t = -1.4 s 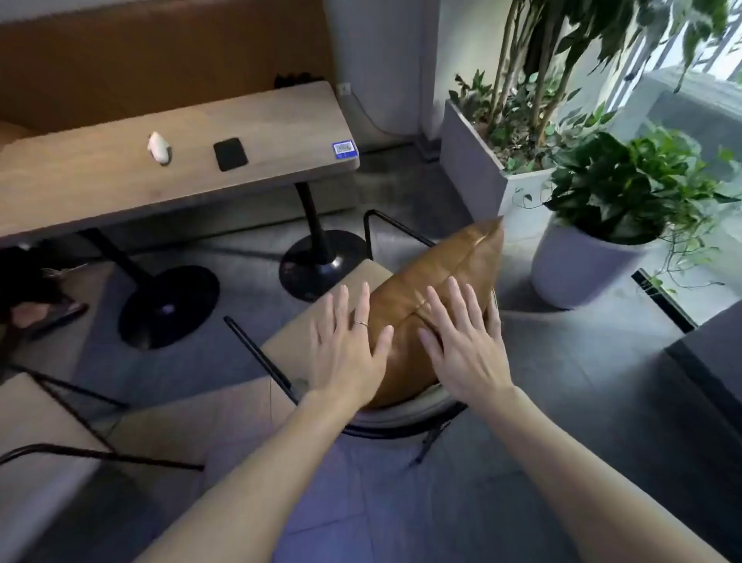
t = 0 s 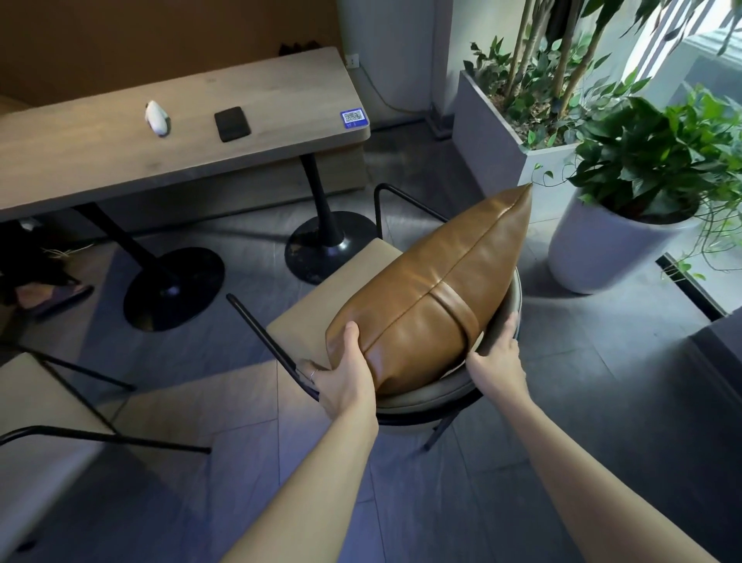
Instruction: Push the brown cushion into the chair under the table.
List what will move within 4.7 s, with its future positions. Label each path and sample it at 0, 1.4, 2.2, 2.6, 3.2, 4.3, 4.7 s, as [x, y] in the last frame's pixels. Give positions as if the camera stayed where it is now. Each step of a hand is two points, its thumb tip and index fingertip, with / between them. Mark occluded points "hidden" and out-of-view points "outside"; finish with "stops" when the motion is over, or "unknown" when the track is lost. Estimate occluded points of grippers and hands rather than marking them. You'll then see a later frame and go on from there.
grey padded chair with black metal frame: [412, 400] [328, 337] [292, 298] [308, 296] [329, 300] [326, 303] [314, 299]
brown leather cushion: [429, 296] [360, 259] [313, 235] [311, 236] [292, 245] [273, 247] [290, 240]
left hand: [345, 321]/[306, 358] [258, 248]/[238, 275] [193, 210]/[199, 237] [246, 246]/[228, 266] [306, 230]/[278, 264] [297, 239]/[270, 263] [247, 279]/[242, 270]
right hand: [472, 351]/[515, 313] [345, 317]/[383, 292] [267, 278]/[310, 271] [313, 274]/[344, 258] [351, 242]/[383, 226] [345, 235]/[381, 230] [333, 252]/[348, 252]

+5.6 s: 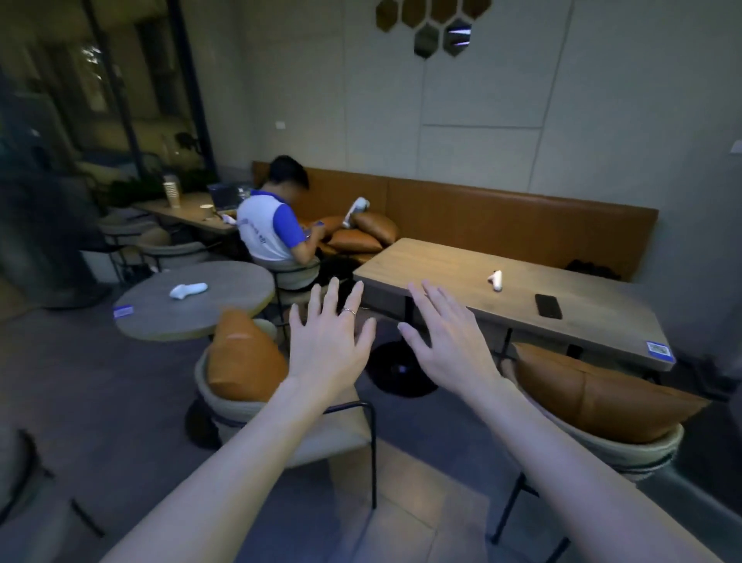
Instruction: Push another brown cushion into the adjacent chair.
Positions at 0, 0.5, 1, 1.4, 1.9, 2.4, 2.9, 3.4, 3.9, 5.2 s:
grey padded chair with black metal frame: [307, 424] [307, 424] [307, 424] [274, 361] [275, 371] [276, 371] [287, 367] [285, 391] [325, 371] [340, 352]
brown leather cushion: [246, 362] [246, 362] [246, 362] [240, 350] [247, 365] [249, 369] [254, 370] [293, 363] [337, 350] [373, 341]
left hand: [370, 315]/[355, 277] [200, 311]/[182, 281] [205, 325]/[190, 315] [216, 341]/[195, 340] [223, 341]/[199, 353] [228, 338]/[203, 352] [237, 342]/[213, 353] [270, 341]/[266, 354] [319, 328]/[311, 347] [331, 305]/[327, 319]
right hand: [403, 321]/[411, 281] [242, 307]/[253, 267] [247, 327]/[261, 308] [252, 360]/[271, 362] [252, 400]/[262, 416] [250, 408]/[272, 422] [268, 403]/[291, 412] [333, 387]/[341, 394] [384, 359]/[403, 366] [357, 357]/[382, 371]

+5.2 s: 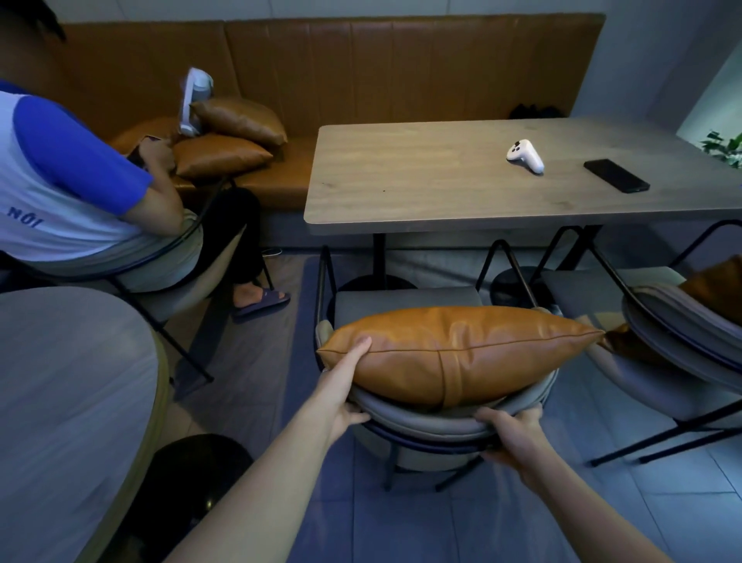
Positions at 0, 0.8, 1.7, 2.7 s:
grey padded chair with black metal frame: [441, 424] [455, 427] [450, 406] [438, 396]
brown leather cushion: [458, 352] [453, 356] [448, 338] [440, 329]
left hand: [373, 336]/[351, 356] [350, 349]/[337, 355] [355, 333]/[347, 341] [337, 323]/[330, 332]
right hand: [475, 412]/[519, 406] [382, 422]/[377, 403] [385, 397]/[380, 379] [375, 389]/[368, 370]

